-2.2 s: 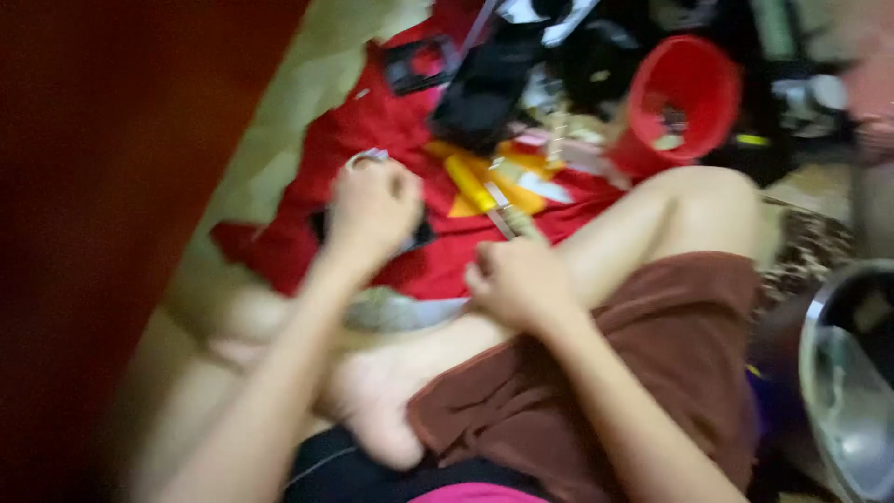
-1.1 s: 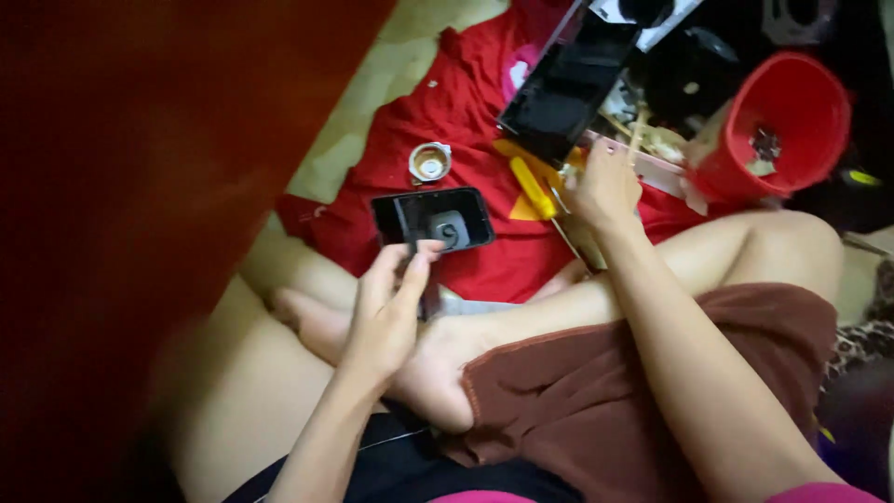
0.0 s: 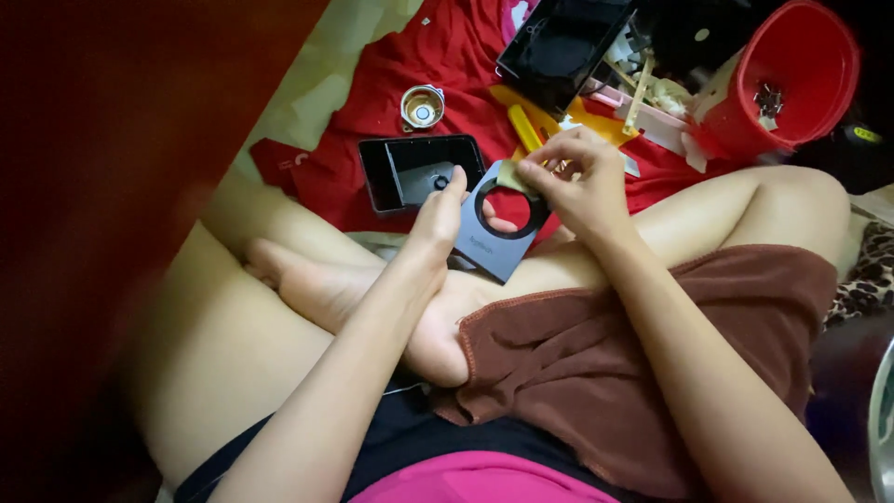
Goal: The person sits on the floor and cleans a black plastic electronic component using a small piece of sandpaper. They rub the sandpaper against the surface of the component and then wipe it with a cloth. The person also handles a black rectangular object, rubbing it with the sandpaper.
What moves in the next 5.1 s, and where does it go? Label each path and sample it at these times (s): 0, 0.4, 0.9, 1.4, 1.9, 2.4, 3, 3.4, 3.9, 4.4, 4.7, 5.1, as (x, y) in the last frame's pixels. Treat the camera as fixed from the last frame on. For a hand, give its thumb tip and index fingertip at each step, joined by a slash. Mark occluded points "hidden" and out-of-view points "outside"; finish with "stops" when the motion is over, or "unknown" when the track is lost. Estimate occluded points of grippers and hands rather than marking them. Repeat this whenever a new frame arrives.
black plastic speaker panel with round hole: (501, 222) (497, 219) (490, 222) (490, 227) (485, 232) (485, 228) (481, 212) (477, 205) (480, 202) (486, 198) (507, 182) (515, 145)
small yellowish piece of sandpaper: (513, 176) (498, 189) (481, 202) (478, 206) (467, 212) (478, 208) (487, 205) (478, 222) (503, 192) (528, 169) (630, 113) (538, 170)
left hand: (454, 167)/(485, 209) (453, 164)/(483, 213) (448, 165)/(483, 203) (444, 165)/(481, 204) (445, 166)/(480, 201) (444, 165)/(476, 201) (436, 166)/(466, 191) (447, 171)/(472, 190) (444, 170)/(471, 189) (450, 167)/(479, 184) (475, 156)/(507, 173) (478, 127)/(506, 139)
right hand: (519, 170)/(528, 158) (503, 179)/(507, 172) (485, 192)/(492, 187) (485, 192)/(494, 186) (474, 199)/(483, 196) (473, 203)/(484, 203) (493, 191)/(503, 193) (478, 212)/(488, 212) (513, 184)/(521, 186) (543, 160)/(550, 164) (634, 112)/(637, 113) (547, 164)/(557, 161)

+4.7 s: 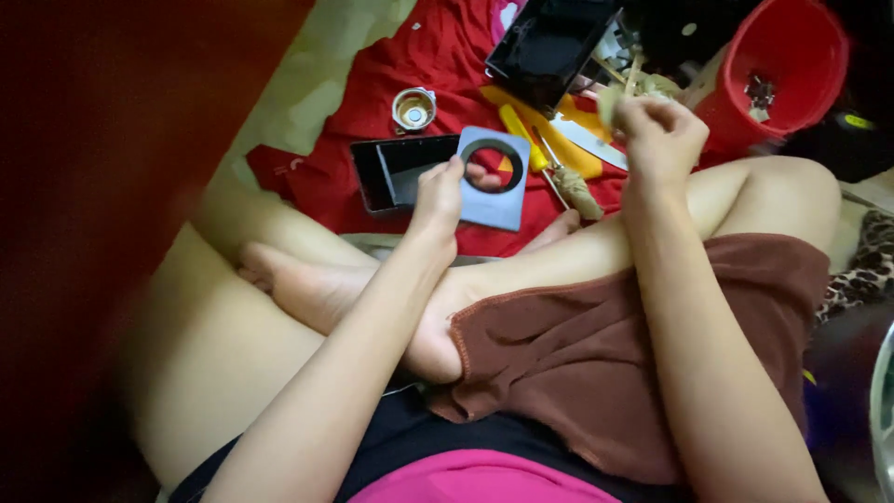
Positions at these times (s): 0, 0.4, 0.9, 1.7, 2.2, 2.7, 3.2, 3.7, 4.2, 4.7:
black plastic speaker panel with round hole: (492, 179) (498, 143) (472, 129) (458, 150) (464, 149) (469, 152) stops
small yellowish piece of sandpaper: (609, 106) (522, 166) (495, 173) (490, 178) (490, 173) (490, 172) (486, 174) (490, 171) (482, 181) (486, 181)
left hand: (459, 155)/(491, 170) (461, 126)/(489, 137) (454, 139)/(458, 130) (400, 137)/(452, 141) (415, 124)/(465, 124) (437, 129)/(469, 132) (440, 134)/(471, 136) stops
right hand: (612, 105)/(616, 106) (531, 161)/(541, 157) (503, 163)/(509, 161) (500, 166)/(510, 166) (500, 161)/(512, 161) (499, 158)/(510, 158) (496, 159)/(508, 162) (496, 157)/(510, 159) (484, 167)/(494, 169) (490, 165)/(500, 169)

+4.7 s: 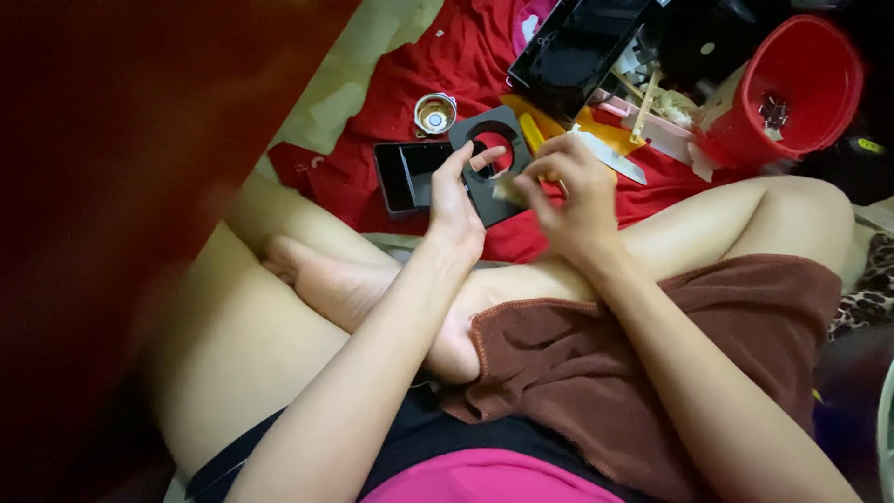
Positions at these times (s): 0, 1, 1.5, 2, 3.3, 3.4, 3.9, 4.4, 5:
black plastic speaker panel with round hole: (493, 165) (492, 164) (490, 168) (491, 169) (488, 168) (493, 167) (515, 192) (509, 186) (496, 186)
small yellowish piece of sandpaper: (508, 190) (521, 184) (518, 188) (515, 191) (509, 197) (541, 171) (525, 174) (538, 164) (512, 170)
left hand: (468, 141)/(497, 148) (466, 141)/(496, 146) (466, 142)/(495, 149) (464, 143)/(494, 150) (464, 141)/(493, 150) (465, 142)/(494, 149) (515, 175)/(513, 178) (493, 157)/(511, 180) (490, 153)/(502, 161)
right hand: (514, 174)/(524, 179) (534, 170)/(544, 175) (527, 175)/(537, 180) (525, 181)/(533, 184) (515, 187)/(524, 191) (553, 160)/(560, 165) (535, 165)/(541, 164) (539, 162)/(545, 165) (521, 157)/(523, 160)

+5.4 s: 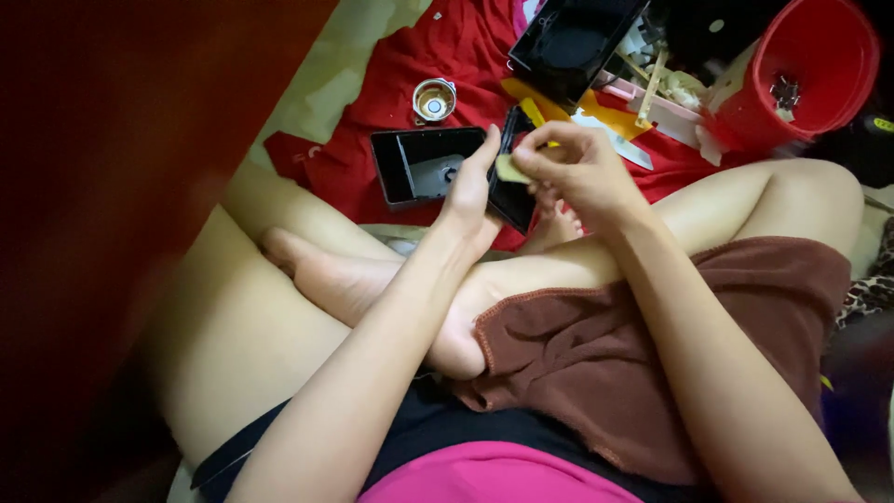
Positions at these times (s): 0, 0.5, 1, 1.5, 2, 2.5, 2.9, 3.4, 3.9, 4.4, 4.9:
small yellowish piece of sandpaper: (511, 169) (509, 206) (523, 183) (518, 203) (520, 199) (516, 200) (517, 201) (526, 189) (544, 164) (535, 167) (544, 164)
left hand: (492, 128)/(521, 141) (486, 144)/(517, 156) (494, 146)/(523, 163) (486, 129)/(510, 153) (486, 136)/(506, 153) (489, 131)/(511, 149) (488, 133)/(508, 148) (490, 123)/(512, 140) (496, 126)/(517, 148) (511, 142)/(523, 153) (540, 179)/(523, 160)
right hand: (516, 155)/(523, 153) (519, 202)/(522, 183) (531, 181)/(535, 162) (524, 200)/(525, 180) (526, 198)/(528, 180) (519, 196)/(523, 177) (520, 196)/(523, 181) (528, 188)/(533, 171) (548, 165)/(568, 152) (528, 176)/(541, 131) (546, 169)/(540, 132)

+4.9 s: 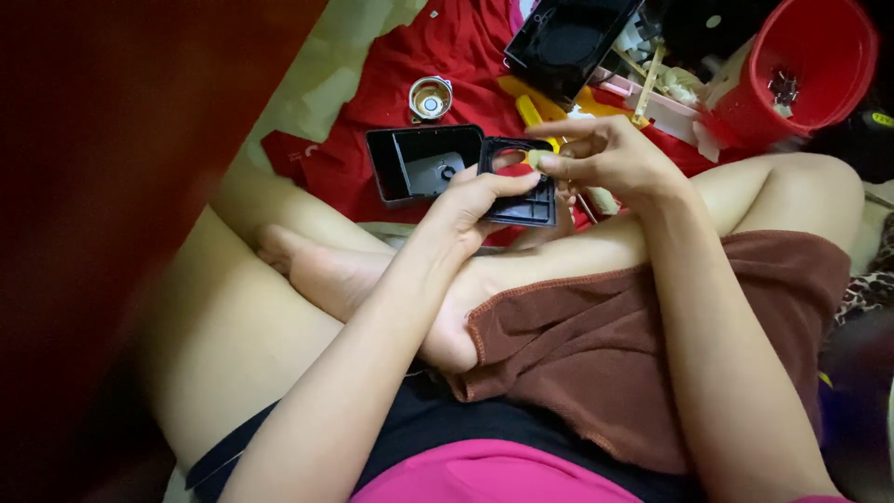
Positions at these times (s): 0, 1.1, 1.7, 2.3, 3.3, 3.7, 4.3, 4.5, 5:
black plastic speaker panel with round hole: (518, 184) (512, 186) (511, 184) (516, 187) (516, 185) (516, 185) (519, 191) (533, 202) (532, 203)
small yellowish piece of sandpaper: (538, 161) (545, 151) (538, 164) (549, 151) (550, 146) (547, 147) (555, 141) (549, 141) (546, 148)
left hand: (534, 176)/(517, 157) (516, 170)/(505, 170) (512, 170)/(507, 167) (517, 175)/(508, 170) (521, 173)/(514, 169) (519, 171)/(511, 167) (519, 182)/(523, 171) (525, 196)/(532, 184) (526, 192)/(529, 186)
right hand: (539, 166)/(533, 129) (545, 155)/(546, 132) (540, 170)/(539, 136) (548, 159)/(549, 136) (548, 153)/(550, 135) (546, 157)/(550, 134) (552, 152)/(557, 144) (548, 141)/(551, 146) (545, 135)/(542, 146)

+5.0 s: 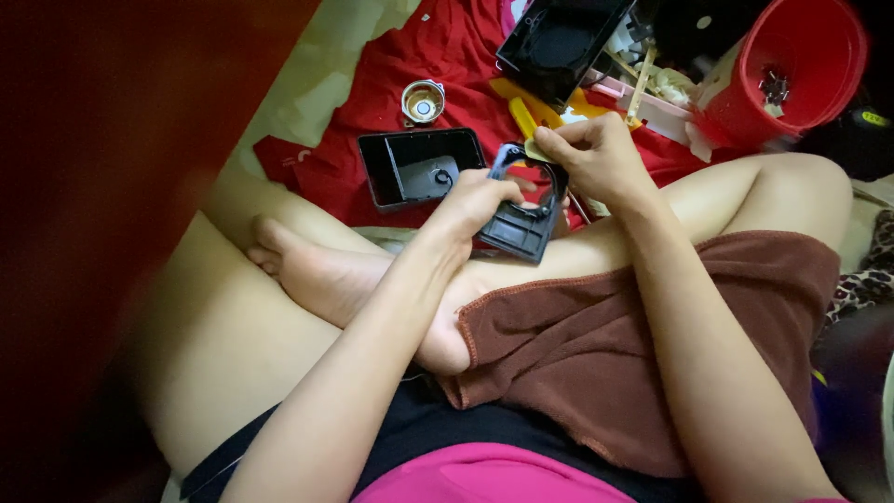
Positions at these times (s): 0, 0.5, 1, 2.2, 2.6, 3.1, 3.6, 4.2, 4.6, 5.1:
black plastic speaker panel with round hole: (524, 204) (527, 206) (512, 186) (526, 204) (535, 212) (529, 206) (532, 210) (524, 221) (515, 230) (517, 226)
small yellowish piece of sandpaper: (536, 149) (539, 146) (547, 141) (539, 145) (537, 144) (543, 144) (547, 143) (512, 152) (493, 172) (501, 160)
left hand: (518, 194)/(521, 187) (526, 198)/(536, 188) (511, 180)/(518, 169) (528, 199)/(538, 188) (542, 203)/(551, 194) (531, 197)/(543, 190) (533, 202)/(541, 197) (534, 213)/(531, 209) (525, 205)/(520, 204) (526, 213)/(526, 203)
right hand: (535, 137)/(532, 148) (539, 131)/(537, 145) (550, 126)/(549, 146) (537, 133)/(533, 150) (537, 134)/(536, 150) (543, 127)/(541, 143) (547, 124)/(549, 147) (517, 144)/(521, 165) (493, 156)/(495, 171) (506, 144)/(502, 157)

